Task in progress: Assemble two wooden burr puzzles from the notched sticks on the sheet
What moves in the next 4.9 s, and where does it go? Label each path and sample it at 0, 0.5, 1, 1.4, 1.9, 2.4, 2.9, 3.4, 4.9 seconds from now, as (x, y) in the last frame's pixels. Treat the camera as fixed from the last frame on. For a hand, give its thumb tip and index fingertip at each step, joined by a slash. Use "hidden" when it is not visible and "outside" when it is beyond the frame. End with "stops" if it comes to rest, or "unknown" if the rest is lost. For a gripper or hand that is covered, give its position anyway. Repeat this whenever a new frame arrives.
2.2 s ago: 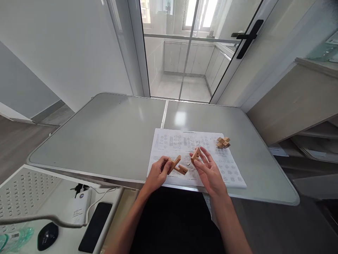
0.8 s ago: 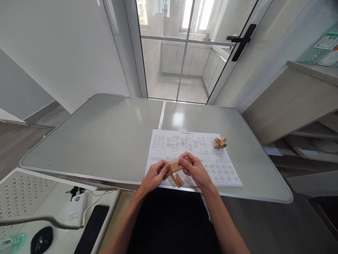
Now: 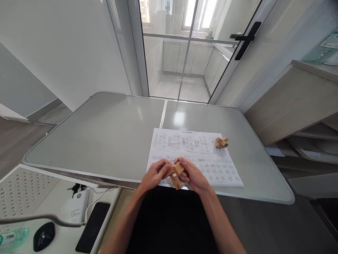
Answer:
flat notched wooden piece: (179, 169) (179, 169) (179, 168) (173, 171) (168, 174) (169, 171) (169, 170) (171, 170) (177, 160)
left hand: (170, 165)/(171, 171) (170, 164)/(170, 170) (169, 163)/(169, 171) (169, 163)/(170, 170) (168, 164)/(169, 171) (167, 162)/(169, 170) (167, 161)/(168, 169) (168, 161)/(175, 163) (180, 183)/(178, 157)
right hand: (181, 158)/(175, 165) (181, 159)/(177, 165) (181, 160)/(177, 166) (177, 163)/(174, 167) (175, 168)/(175, 172) (175, 166)/(175, 170) (175, 167)/(175, 171) (177, 165)/(175, 170) (183, 161)/(181, 164)

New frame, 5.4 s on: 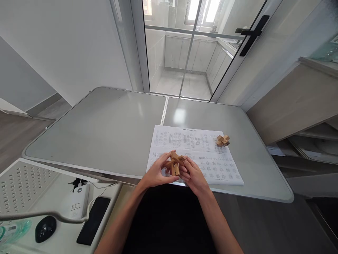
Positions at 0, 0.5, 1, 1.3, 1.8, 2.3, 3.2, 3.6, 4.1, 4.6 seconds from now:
partly assembled wooden cross puzzle: (174, 166) (175, 167) (176, 167) (180, 166) (179, 166) (174, 164) (215, 149) (223, 149) (219, 149) (219, 149)
flat notched wooden piece: (176, 158) (176, 160) (177, 160) (178, 159) (178, 158) (173, 159) (215, 147) (223, 148) (219, 148) (219, 148)
left hand: (179, 178)/(178, 151) (180, 180)/(178, 152) (180, 181)/(178, 154) (175, 166)/(178, 153) (173, 163)/(179, 151) (181, 178)/(176, 150) (176, 167)/(175, 150) (176, 168)/(176, 152) (177, 167)/(180, 160) (177, 167)/(180, 160)
right hand: (183, 158)/(181, 161) (182, 159)/(180, 163) (183, 160)/(181, 164) (185, 159)/(186, 166) (184, 159)/(185, 165) (178, 159)/(174, 161) (218, 152)/(219, 154) (225, 153)/(223, 150) (197, 161)/(194, 164) (196, 162)/(194, 164)

